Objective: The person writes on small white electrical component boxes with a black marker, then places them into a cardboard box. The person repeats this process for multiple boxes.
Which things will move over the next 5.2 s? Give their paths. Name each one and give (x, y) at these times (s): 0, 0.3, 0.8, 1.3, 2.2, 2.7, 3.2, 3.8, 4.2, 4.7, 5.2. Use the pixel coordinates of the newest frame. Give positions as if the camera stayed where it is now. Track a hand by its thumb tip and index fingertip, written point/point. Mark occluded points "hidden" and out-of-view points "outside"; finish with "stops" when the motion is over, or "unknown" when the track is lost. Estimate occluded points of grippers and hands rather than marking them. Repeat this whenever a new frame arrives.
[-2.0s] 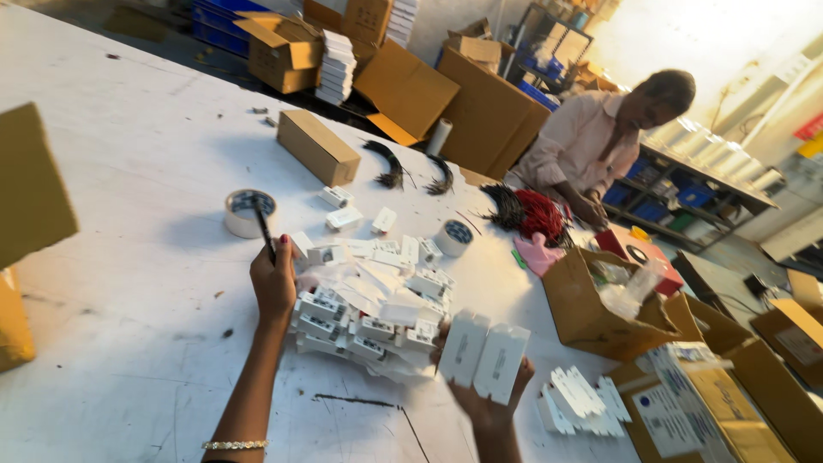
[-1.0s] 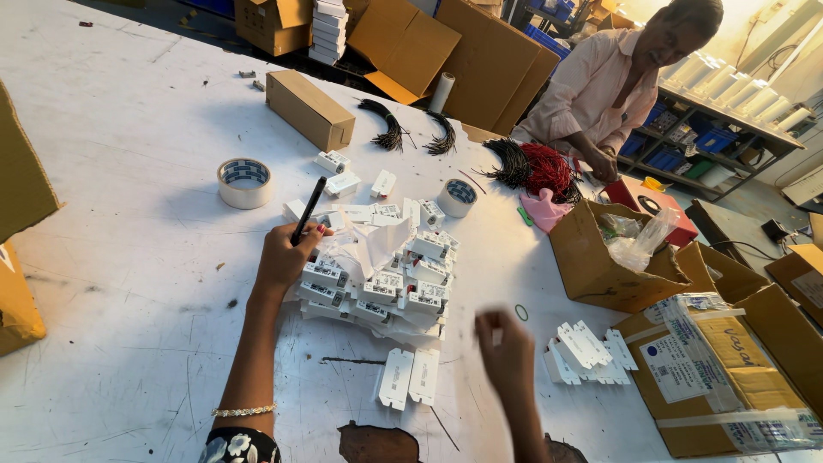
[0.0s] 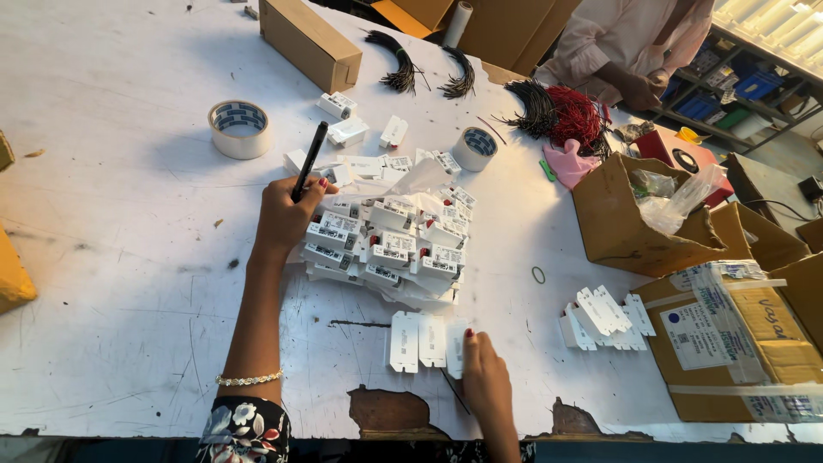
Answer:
black marker: (309, 162) (308, 163) (309, 165) (307, 163) (302, 168) (302, 161) (304, 179) (307, 170) (303, 169) (289, 171) (308, 181)
white component box: (458, 347) (404, 372) stops
white component box: hidden hidden (473, 282) (472, 360) (444, 383) stops
white component box: hidden hidden hidden hidden (483, 303) (485, 370) (468, 399) stops
white component box: hidden hidden hidden hidden hidden (341, 317) (306, 345) (519, 377) (506, 384) (483, 397) (483, 397)
white component box: hidden hidden hidden hidden hidden hidden hidden (332, 240) (332, 240) (323, 244) (523, 383)
left hand: (322, 182)/(333, 187) (322, 186)/(332, 192) (322, 185)/(331, 191) (323, 186)/(332, 191) (317, 190)/(327, 196) (318, 185)/(327, 189) (319, 203)/(328, 206) (318, 197)/(326, 200) (315, 194)/(325, 198) (307, 193)/(316, 200) (334, 202)/(326, 202)
right hand: (474, 331)/(468, 354) (470, 315)/(480, 329) (479, 291)/(477, 267) (491, 351)/(488, 367) (504, 311)/(487, 283) (485, 358)/(491, 360) (328, 369)/(314, 326) (501, 376)/(529, 369) (452, 343)/(466, 326) (320, 277)/(321, 232) (536, 374)/(534, 376)

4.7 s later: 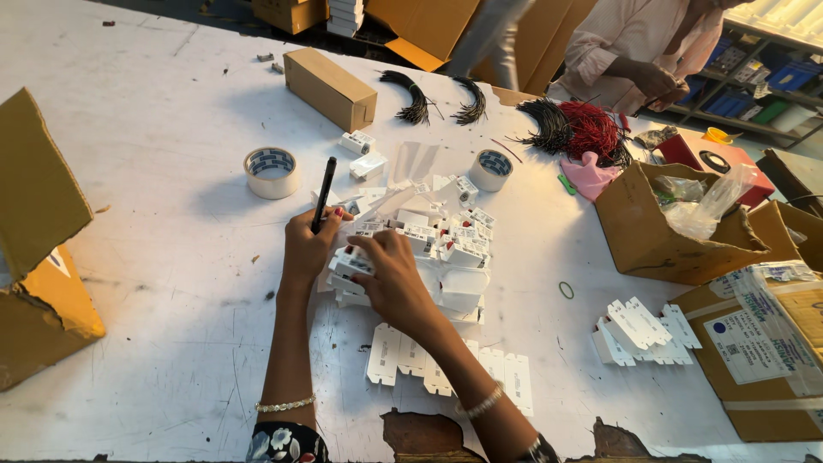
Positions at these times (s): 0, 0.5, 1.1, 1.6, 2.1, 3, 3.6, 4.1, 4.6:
black marker: (323, 195) (339, 201) (314, 205) (242, 207) (240, 227) (291, 220) (251, 217) (286, 300) (355, 315)
pair of white component boxes: (395, 354) (395, 354) (395, 354) (395, 354) (395, 354) (395, 354) (395, 354) (395, 354) (411, 332)
white component box: (436, 373) (436, 373) (436, 373) (436, 373) (436, 373) (436, 373) (436, 373) (436, 373) (438, 339)
white component box: (468, 358) (468, 358) (468, 358) (468, 358) (468, 358) (468, 358) (468, 358) (468, 358) (466, 339)
white component box: (492, 370) (492, 370) (492, 370) (492, 370) (492, 370) (492, 370) (492, 370) (492, 370) (490, 344)
white component box: (518, 383) (518, 383) (518, 383) (518, 383) (518, 383) (518, 383) (518, 383) (518, 383) (510, 347)
white component box: (356, 256) (564, 383) hidden hidden hidden hidden hidden (535, 361) (525, 350)
thin white paper sheet: (401, 186) (405, 192) (393, 190) (325, 175) (309, 207) (12, 295) outside outside hidden
left hand: (339, 213)/(348, 218) (361, 217)/(356, 219) (344, 215)/(343, 212) (300, 207)/(302, 190) (280, 218)/(290, 211) (324, 226)/(336, 227) (267, 218)/(286, 232) (305, 302)/(328, 321) (369, 325)/(358, 370)
right hand: (354, 281)/(353, 242) (574, 370)/(573, 373) (407, 262)/(432, 200) (360, 189)/(355, 168) (326, 172)/(327, 166) outside (259, 381)/(245, 357) (540, 379)/(553, 362) (528, 359)/(540, 337)

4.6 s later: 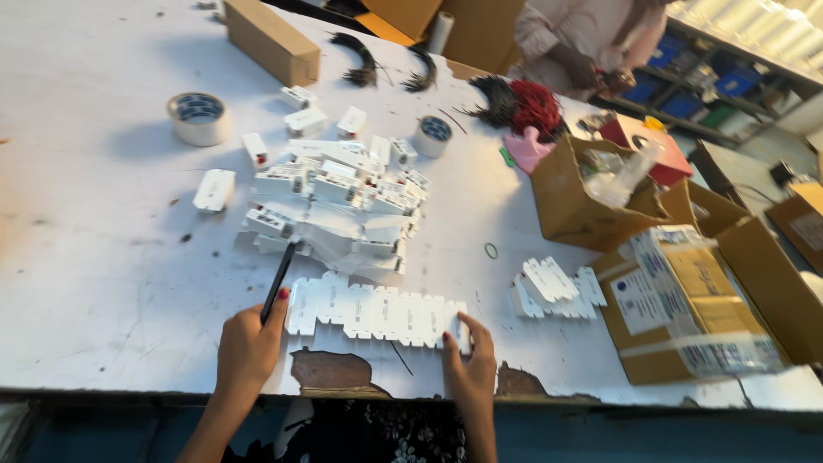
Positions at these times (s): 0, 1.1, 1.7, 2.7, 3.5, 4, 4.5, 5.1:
black marker: (276, 283) (305, 295) (402, 366) (440, 381) (431, 379) (424, 377) stops
pair of white component boxes: (316, 302) (372, 335) (385, 338) stops
white component box: (359, 311) (407, 311) (417, 313) stops
white component box: (382, 313) (422, 300) (433, 298) stops
white component box: (405, 318) (438, 289) (447, 285) stops
white component box: (428, 322) (453, 280) (463, 274) stops
white component box: (453, 325) (471, 272) (480, 264) stops
left hand: (289, 294)/(277, 337) (316, 304)/(322, 314) (372, 374)/(360, 374) (380, 337)/(377, 340) (376, 344)/(372, 337) stops
right hand: (445, 333)/(460, 314) (342, 360)/(347, 328) (378, 380)/(387, 343) (397, 358)/(400, 355) (389, 358)/(397, 358) stops

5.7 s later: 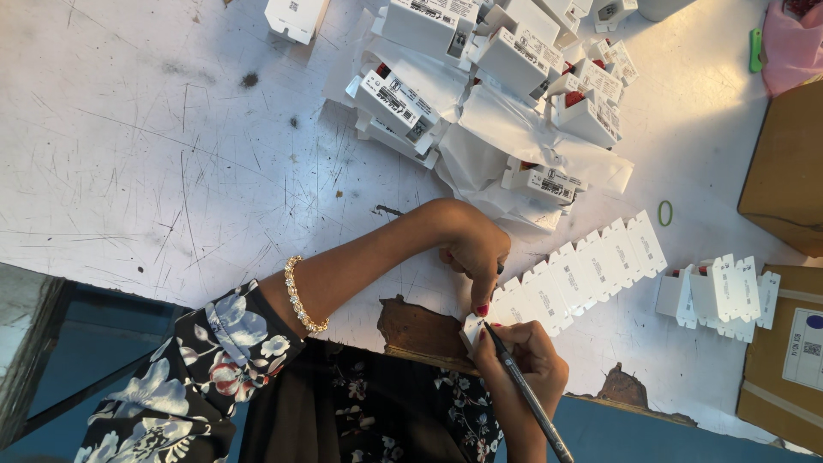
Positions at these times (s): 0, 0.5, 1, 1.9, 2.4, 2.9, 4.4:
black marker: (527, 391) (525, 392) (551, 394) (556, 372) (559, 372) (561, 372) (593, 347)
left hand: (474, 314)/(467, 288) (475, 315)/(469, 284) (486, 306)/(471, 282) (492, 296)/(479, 283) (488, 295)/(483, 290) (489, 294)/(490, 294) (521, 280)/(513, 269)
right hand: (484, 334)/(494, 338) (486, 331)/(497, 339) (503, 332)/(511, 334) (509, 313)/(520, 317) (513, 311)/(524, 316) (515, 308)/(526, 315) (541, 292)/(550, 297)

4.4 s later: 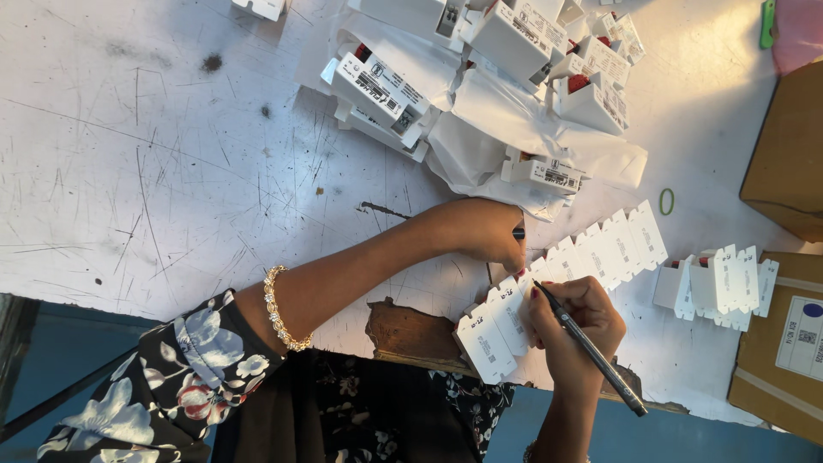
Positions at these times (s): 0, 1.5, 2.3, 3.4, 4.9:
black marker: (590, 347) (590, 345) (589, 349) (611, 322) (617, 323)
left hand: (515, 275)/(506, 263) (519, 277)/(509, 266) (521, 280)/(509, 266) (548, 256)/(533, 254) (549, 256)/(534, 254)
right hand: (536, 289)/(546, 295) (540, 284)/(551, 292) (542, 284)/(553, 292) (562, 268)/(571, 275) (570, 264)/(580, 272)

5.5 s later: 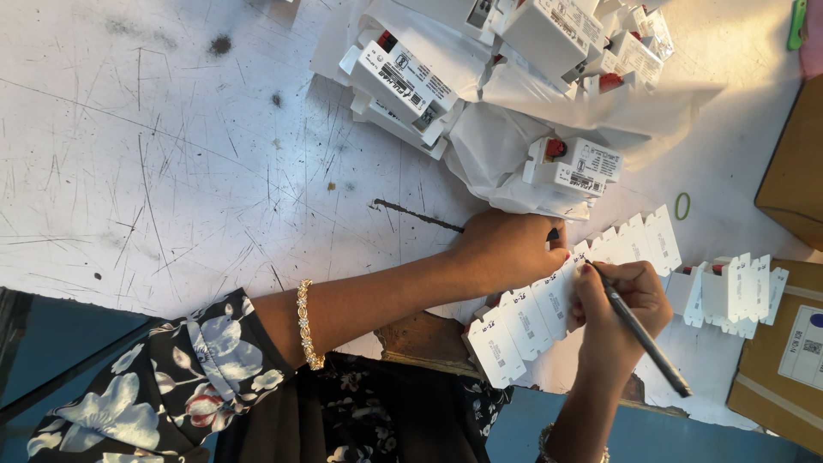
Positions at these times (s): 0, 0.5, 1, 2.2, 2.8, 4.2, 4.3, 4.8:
black marker: (637, 328) (654, 313) (658, 312) (661, 307) (664, 308) (683, 309) (702, 319) (666, 292)
left hand: (562, 255)/(549, 253) (577, 258)/(595, 232) (576, 256)/(595, 231) (580, 254)/(599, 229) (579, 254)/(597, 231) (607, 245)/(628, 238) (600, 246)/(627, 235) (601, 236)/(633, 218)
right hand: (589, 268)/(596, 275) (604, 258)/(610, 263) (604, 255)/(612, 262) (612, 249)/(620, 258) (616, 247)/(623, 257) (699, 255)/(684, 242) (693, 256)/(667, 245) (620, 247)/(634, 253)

